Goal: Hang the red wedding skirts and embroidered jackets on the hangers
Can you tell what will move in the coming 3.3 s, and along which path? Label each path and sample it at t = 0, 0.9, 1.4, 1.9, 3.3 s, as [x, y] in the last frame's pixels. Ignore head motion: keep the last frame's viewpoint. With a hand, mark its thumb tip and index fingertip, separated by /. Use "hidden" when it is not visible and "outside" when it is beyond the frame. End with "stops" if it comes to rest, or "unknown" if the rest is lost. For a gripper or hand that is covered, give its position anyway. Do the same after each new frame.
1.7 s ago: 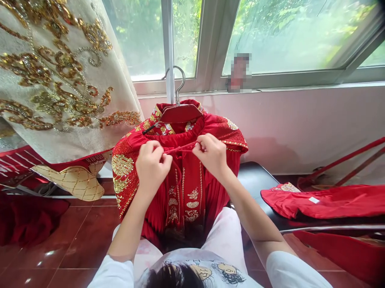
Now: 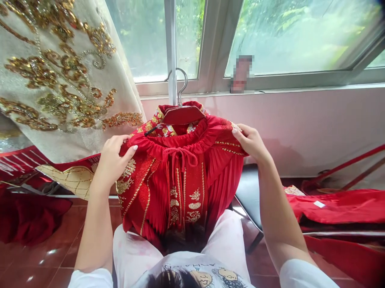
red pleated skirt with drawstring: [182, 188] [176, 186] [177, 181] [177, 183] [206, 148]
red jacket with gold phoenix embroidery: [340, 208] [340, 208] [340, 208] [340, 208] outside
left hand: [134, 145]/[132, 138] [134, 137]/[134, 124] [126, 126]/[126, 124] [130, 131]/[130, 124] outside
right hand: [232, 128]/[231, 134] [227, 138]/[229, 121] [220, 122]/[217, 126] [217, 129]/[212, 124] outside

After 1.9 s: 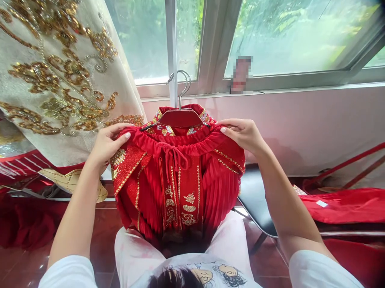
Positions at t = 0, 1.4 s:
red pleated skirt with drawstring: [179, 186] [208, 150]
red jacket with gold phoenix embroidery: [343, 206] outside
left hand: [133, 135]/[132, 127] outside
right hand: [219, 131]/[214, 126] outside

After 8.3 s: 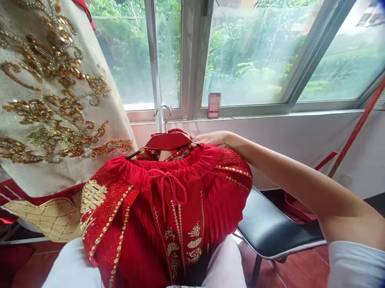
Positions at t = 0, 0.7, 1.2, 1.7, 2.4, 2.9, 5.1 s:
red pleated skirt with drawstring: [168, 216] [168, 216] [177, 209] [164, 217] [170, 214] [187, 208] [198, 206]
red jacket with gold phoenix embroidery: [177, 138] [176, 139] [138, 145] [135, 142] [122, 169] [142, 185] [143, 178]
right hand: [190, 152]/[188, 157] [203, 143]/[208, 144] [181, 147]/[184, 148] [176, 147]/[182, 150] [182, 145]/[184, 147] [184, 147]/[183, 145] [224, 159]/[218, 155]

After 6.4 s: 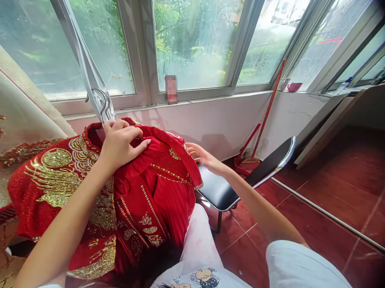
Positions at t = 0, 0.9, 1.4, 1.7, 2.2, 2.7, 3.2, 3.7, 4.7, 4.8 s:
red pleated skirt with drawstring: [155, 196] [153, 196] [153, 186] [118, 229] stops
red jacket with gold phoenix embroidery: [84, 188] [93, 187] [124, 163] [113, 183] [116, 189] [121, 195] [124, 198] [138, 189] [136, 186] [136, 186]
left hand: [148, 142]/[144, 140] [160, 158]/[165, 147] [155, 162]/[163, 149] unknown
right hand: [197, 163]/[184, 148] [175, 176]/[179, 162] [195, 86]/[190, 83] [145, 213]/[139, 222] [186, 158]/[185, 162] [192, 185]/[189, 187] [153, 151]/[156, 150] [154, 144]/[161, 143] [158, 193]/[161, 192] [159, 193]/[162, 192]

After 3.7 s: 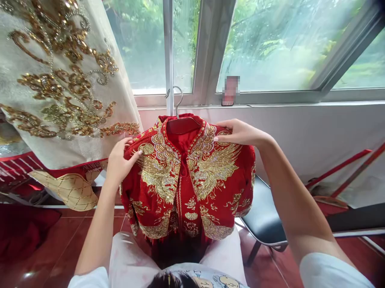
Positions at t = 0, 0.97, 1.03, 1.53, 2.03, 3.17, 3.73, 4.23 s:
red jacket with gold phoenix embroidery: [185, 176] [179, 174] [179, 174] [178, 170] [182, 175] [179, 175] [178, 174] [179, 170]
left hand: [141, 152]/[134, 143] [154, 198]/[151, 193] [151, 199]/[151, 196] [168, 189]/[161, 188] [172, 189]/[173, 193] [155, 224]/[155, 223] [168, 223]/[165, 227] [169, 228]/[164, 221]
right hand: [211, 139]/[216, 140] [198, 188]/[201, 188] [199, 188]/[201, 188] [182, 187]/[182, 195] [163, 193]/[168, 200] [198, 235]/[199, 232] [189, 237]/[188, 237] [186, 237]/[183, 230]

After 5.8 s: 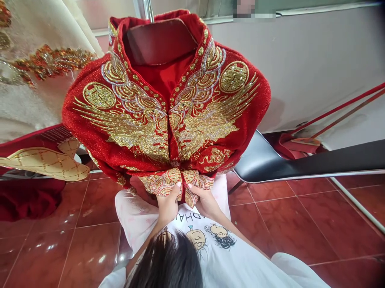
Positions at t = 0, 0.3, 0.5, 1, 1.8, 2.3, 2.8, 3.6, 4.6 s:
left hand: [180, 182]/[173, 175] [181, 182]/[173, 175] [182, 183]/[172, 176] [185, 185]/[177, 177] [188, 185]/[180, 181] [188, 183]/[178, 180] [179, 185]/[172, 178] [180, 186]/[176, 182] [177, 185]/[176, 186]
right hand: [187, 185]/[186, 176] [187, 185]/[186, 176] [187, 186]/[187, 176] [189, 182]/[189, 175] [187, 187]/[194, 197] [187, 181]/[195, 188] [180, 181]/[188, 183] [180, 181]/[183, 183] [170, 149]/[172, 155]

